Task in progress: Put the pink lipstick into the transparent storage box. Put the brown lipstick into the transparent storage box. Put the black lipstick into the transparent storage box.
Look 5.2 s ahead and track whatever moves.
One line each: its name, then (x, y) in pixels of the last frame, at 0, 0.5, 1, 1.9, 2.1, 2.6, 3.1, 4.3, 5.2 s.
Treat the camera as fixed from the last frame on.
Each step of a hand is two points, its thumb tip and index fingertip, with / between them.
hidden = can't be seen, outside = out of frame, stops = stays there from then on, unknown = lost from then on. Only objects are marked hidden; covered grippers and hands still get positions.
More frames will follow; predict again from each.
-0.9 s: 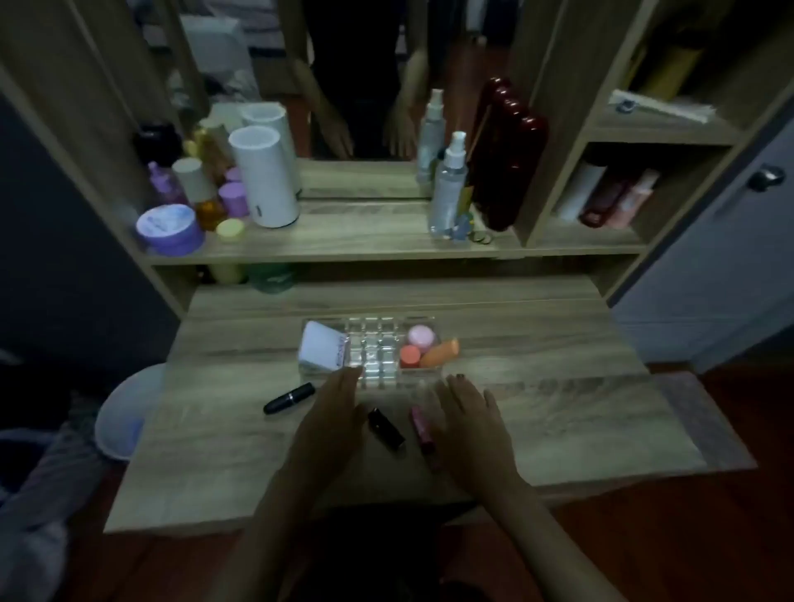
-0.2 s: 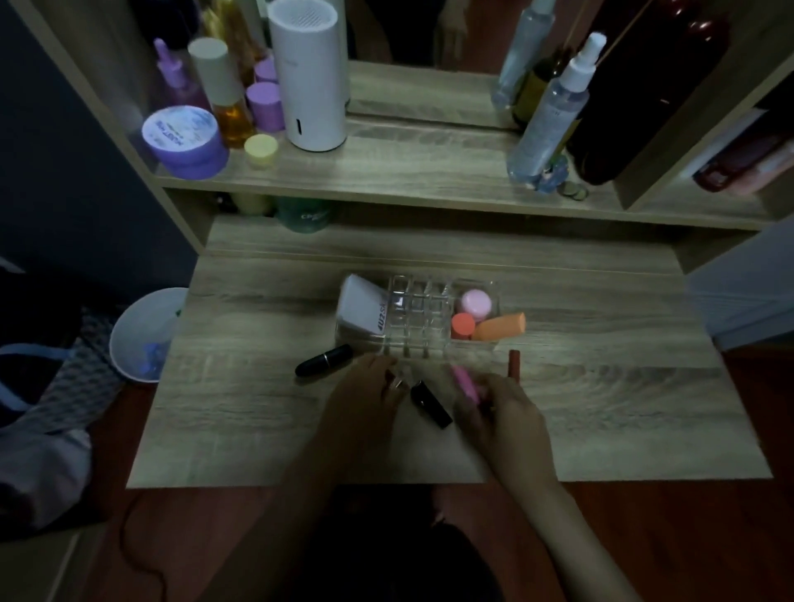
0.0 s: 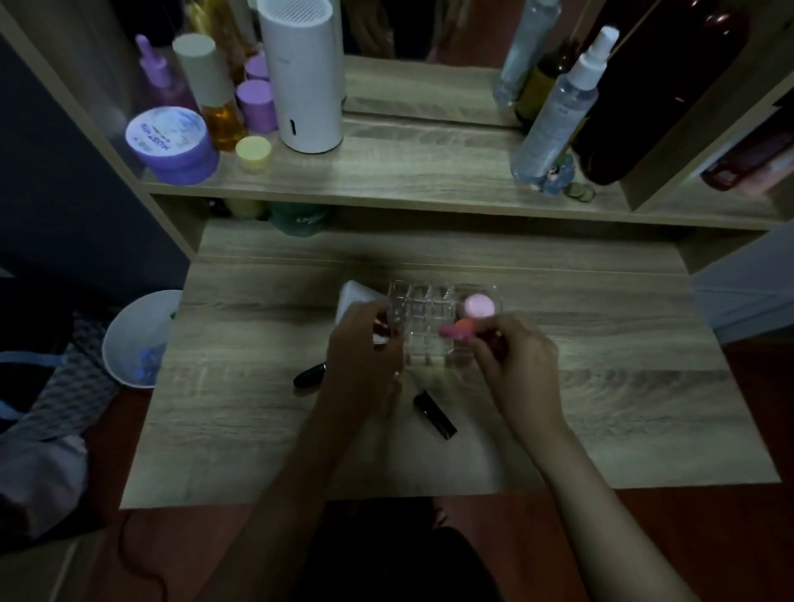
pink lipstick: (462, 331) (442, 306) (425, 283) stops
silver-capped lipstick: (399, 357) (402, 266) (412, 278) stops
slim brown lipstick: hidden hidden hidden (526, 374) (537, 387) (501, 372) (452, 289) (451, 280) (451, 280)
rounded black lipstick: (311, 376) (311, 376) (311, 376) hidden hidden hidden (331, 367) (357, 322) (391, 296)
square black lipstick: (434, 415) (434, 415) (434, 415) (434, 415) (434, 415) (434, 415) (434, 415) (432, 412) (456, 335)
left hand: (397, 328)/(395, 318) (391, 274)/(401, 249) (413, 277)/(416, 261) (412, 288)/(398, 242) (400, 293)/(382, 247) (352, 302)/(337, 272) (321, 362)/(309, 332) (358, 328)/(355, 301) (397, 305)/(397, 281)
right hand: (472, 341)/(471, 332) (432, 284)/(427, 264) (434, 295)/(436, 249) (521, 388)/(527, 338) (522, 398)/(531, 358) (506, 391)/(499, 354) (461, 286)/(449, 282) (427, 417)/(424, 373) (460, 349)/(456, 332)

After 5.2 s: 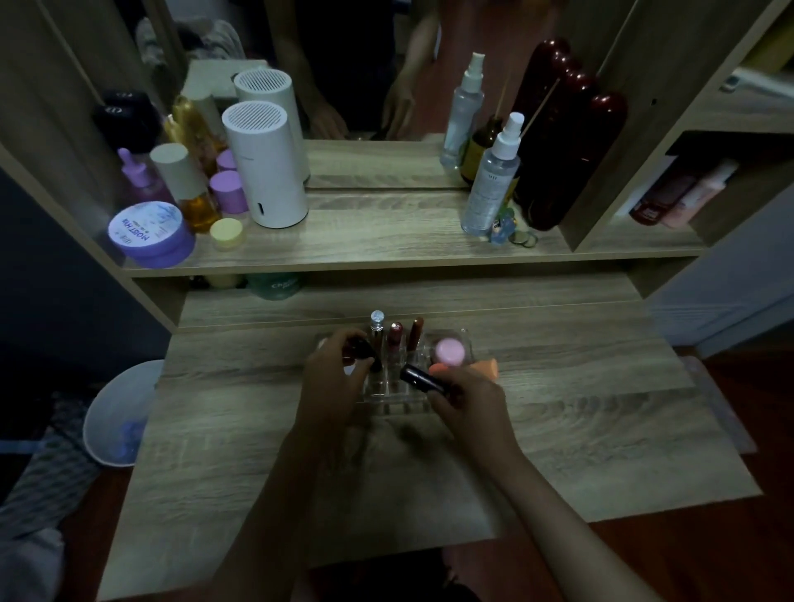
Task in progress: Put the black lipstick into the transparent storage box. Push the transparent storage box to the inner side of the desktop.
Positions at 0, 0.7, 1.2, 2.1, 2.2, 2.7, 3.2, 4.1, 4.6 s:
rounded black lipstick: (361, 350) (370, 357) (374, 354) hidden hidden hidden hidden (378, 354) (383, 355)
square black lipstick: (428, 381) (395, 356) (395, 355) (397, 351) (397, 351) (397, 351) (397, 351) (396, 355) (404, 356)
left hand: (369, 358)/(367, 335) (369, 366)/(376, 349) (373, 361)/(376, 341) (400, 325)/(403, 305) (402, 326)/(405, 308) (402, 319)/(404, 309) (395, 311)/(393, 293) (301, 363)/(334, 361) (328, 356)/(339, 364)
right hand: (432, 394)/(427, 378) (404, 350)/(397, 345) (387, 364)/(386, 348) (409, 323)/(410, 313) (410, 325)/(406, 313) (414, 321)/(407, 312) (424, 311)/(425, 286) (524, 353)/(478, 345) (530, 355)/(482, 346)

